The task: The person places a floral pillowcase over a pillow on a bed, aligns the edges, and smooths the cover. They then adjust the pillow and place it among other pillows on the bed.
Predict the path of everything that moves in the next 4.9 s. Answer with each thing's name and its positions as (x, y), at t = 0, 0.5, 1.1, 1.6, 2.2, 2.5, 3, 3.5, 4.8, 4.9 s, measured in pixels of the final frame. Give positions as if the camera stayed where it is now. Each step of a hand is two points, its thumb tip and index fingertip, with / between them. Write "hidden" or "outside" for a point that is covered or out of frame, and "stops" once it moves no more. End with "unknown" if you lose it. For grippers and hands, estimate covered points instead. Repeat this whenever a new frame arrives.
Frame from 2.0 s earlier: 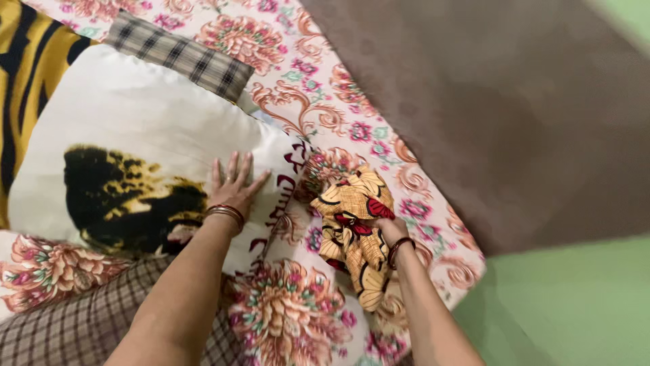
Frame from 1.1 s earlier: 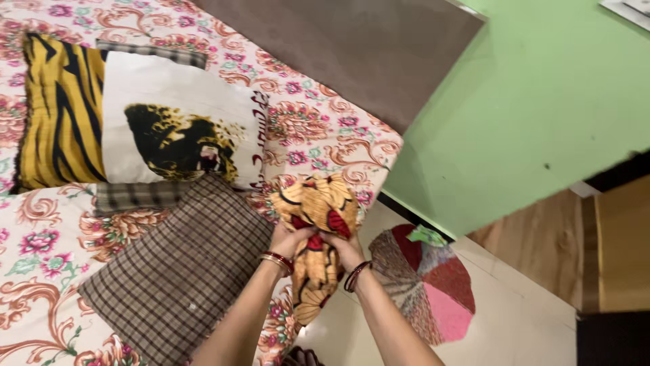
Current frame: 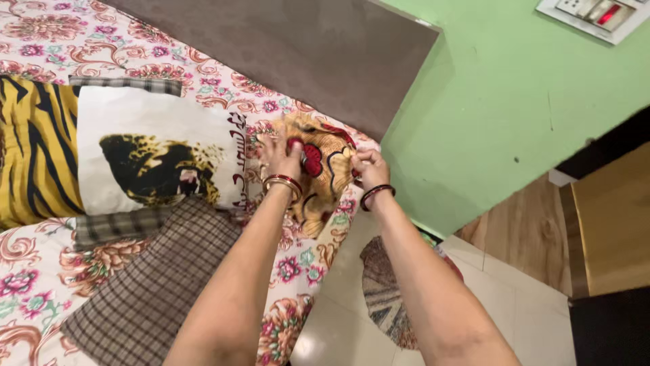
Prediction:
tan pillowcase with red flowers: (327, 168) (336, 202) (394, 226) (392, 302) (363, 322) (362, 304) (344, 261) (400, 305) outside outside
tan pillowcase with red flowers: (303, 153) (300, 199) stops
left hand: (299, 147)/(281, 133) (354, 176)/(342, 149) (400, 187)/(392, 150) (390, 216)/(384, 209) (354, 245)/(352, 228) (333, 245)/(332, 229) (195, 294)/(203, 283) (379, 257)/(361, 246) outside outside
right hand: (354, 161)/(359, 163) (358, 153)/(352, 149) (395, 180)/(392, 175) (413, 208)/(406, 196) (418, 220)/(402, 206) (376, 250)/(367, 245) (436, 173)/(419, 174) (396, 202)/(386, 202) outside outside

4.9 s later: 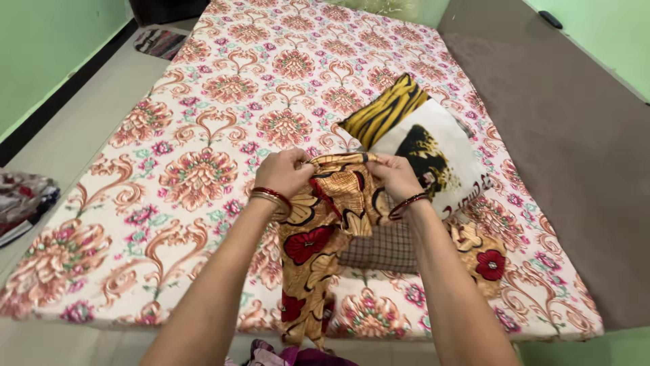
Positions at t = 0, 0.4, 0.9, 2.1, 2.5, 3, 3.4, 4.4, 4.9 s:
tan pillowcase with red flowers: (318, 234) (294, 207) (273, 204) (239, 168) (235, 189) (234, 195) stops
left hand: (307, 168)/(310, 168) (283, 129)/(277, 124) (226, 135)/(226, 137) (190, 198)/(192, 190) (195, 233)/(189, 229) (194, 237)/(191, 229) (185, 237)/(183, 230) (183, 241)/(175, 237) (187, 249)/(172, 248)
right hand: (365, 161)/(359, 166) (324, 124)/(316, 124) (323, 164)/(330, 156) (289, 200)/(285, 192) (285, 226)/(287, 228) (278, 229)/(278, 226) (290, 227)/(289, 223) (286, 226)/(294, 213) (285, 239)/(295, 228)

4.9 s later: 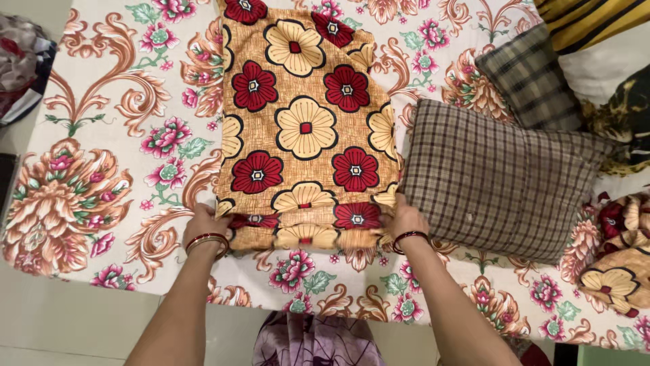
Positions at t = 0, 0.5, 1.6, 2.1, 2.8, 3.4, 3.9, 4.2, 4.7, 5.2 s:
tan pillowcase with red flowers: (306, 132) (294, 140) stops
white and yellow tiger-print pillow: (607, 66) (607, 66) (607, 66) (633, 79) (649, 152) (424, 282) (385, 271) (385, 257) (382, 258) (384, 286)
left hand: (232, 220)/(210, 213) (278, 202)/(249, 177) outside/(640, 56) outside/(643, 57) (580, 128)/(548, 83) (362, 282)/(345, 247) (341, 290)/(308, 251) (327, 270)/(297, 236) (328, 260)/(307, 245) (305, 253)/(293, 245)
right hand: (382, 220)/(399, 200) (423, 236)/(459, 206) outside/(628, 139) outside outside (570, 304)/(566, 267) (468, 269)/(490, 260) (453, 253)/(496, 239) (440, 232)/(450, 228) (440, 286)/(444, 278)

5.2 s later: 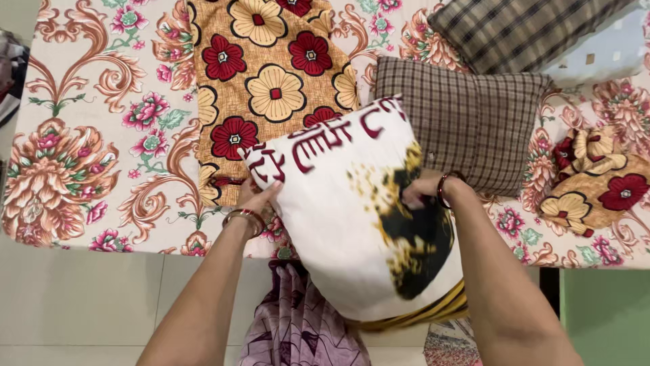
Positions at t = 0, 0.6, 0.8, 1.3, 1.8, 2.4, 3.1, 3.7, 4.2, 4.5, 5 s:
tan pillowcase with red flowers: (272, 91) (272, 91) (276, 87) (278, 91) (279, 86) (281, 77) (277, 79) (266, 89) (270, 96) (270, 101) (273, 92)
white and yellow tiger-print pillow: (361, 219) (349, 219) (341, 222) (346, 239) (345, 231) (356, 241) (357, 248) (357, 240) (362, 231) (365, 235) (372, 238)
left hand: (282, 183)/(272, 183) (235, 167)/(235, 167) (241, 151)/(241, 142) (278, 165)/(279, 158) (275, 129)/(277, 121) (298, 105)/(292, 105) (293, 151)/(295, 146) (292, 157)/(295, 154) (284, 162)/(287, 158) (273, 158)/(274, 154) (242, 169)/(244, 168)
right hand: (403, 197)/(407, 194) (385, 177)/(387, 165) (393, 195)/(388, 173) (380, 202)/(381, 184) (349, 175)/(370, 151) (321, 177)/(323, 158) (334, 157)/(372, 135) (337, 148)/(355, 136) (341, 146)/(356, 136) (336, 147)/(356, 138) (325, 145)/(344, 130)

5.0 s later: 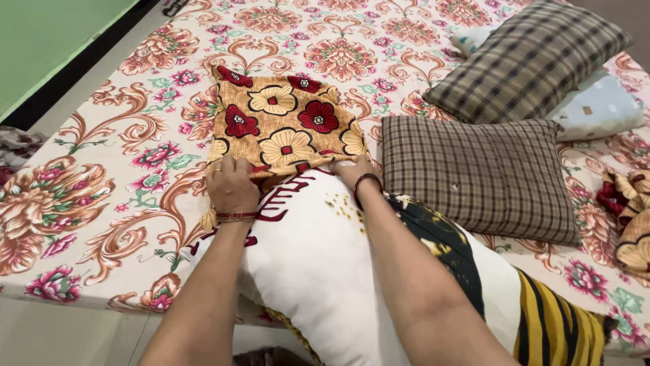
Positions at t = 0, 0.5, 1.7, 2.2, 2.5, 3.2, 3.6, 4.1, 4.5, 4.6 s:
tan pillowcase with red flowers: (284, 132) (274, 125) (271, 141) (260, 144) (271, 143) (259, 134) (259, 139) (256, 145) (262, 138) (259, 138)
white and yellow tiger-print pillow: (396, 280) (378, 270) (407, 290) (411, 298) (409, 297) (411, 279) (393, 272) (372, 269) stops
left hand: (245, 171)/(248, 169) (235, 173)/(231, 163) (206, 206)/(210, 203) (220, 197)/(217, 195) (220, 207)/(215, 208) (246, 176)/(247, 181) (232, 181)/(236, 189) (254, 200)/(245, 185) (279, 179)/(282, 164) (278, 173)/(278, 160)
right hand: (331, 167)/(351, 160) (363, 150)/(366, 156) (220, 297)/(218, 246) (255, 208)/(254, 186) (219, 255)/(206, 220) (260, 221)/(263, 197) (246, 221)/(242, 199) (386, 186)/(401, 182) (372, 191)/(397, 191) (367, 191)/(394, 186)

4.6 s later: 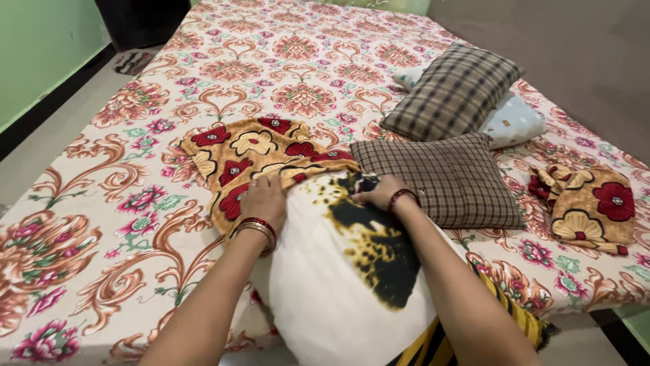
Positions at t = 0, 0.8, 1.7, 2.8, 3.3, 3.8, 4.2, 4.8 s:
tan pillowcase with red flowers: (259, 163) (262, 170) (275, 179) (256, 183) (251, 183) (231, 153) (252, 101) (280, 104)
white and yellow tiger-print pillow: (366, 274) (374, 296) (362, 289) (367, 270) (366, 276) (331, 260) (294, 230) (307, 229)
left hand: (278, 191)/(276, 181) (330, 161)/(330, 157) (280, 207)/(283, 196) (271, 252)/(266, 250) (254, 242)/(265, 237) (260, 177)/(249, 171) (290, 105)/(261, 87) (277, 121)/(275, 117)
right hand: (355, 200)/(376, 194) (330, 204)/(341, 185) (365, 194)/(367, 180) (282, 208)/(280, 202) (282, 230)/(279, 191) (289, 160)/(300, 144) (313, 150)/(306, 149) (329, 140)/(320, 134)

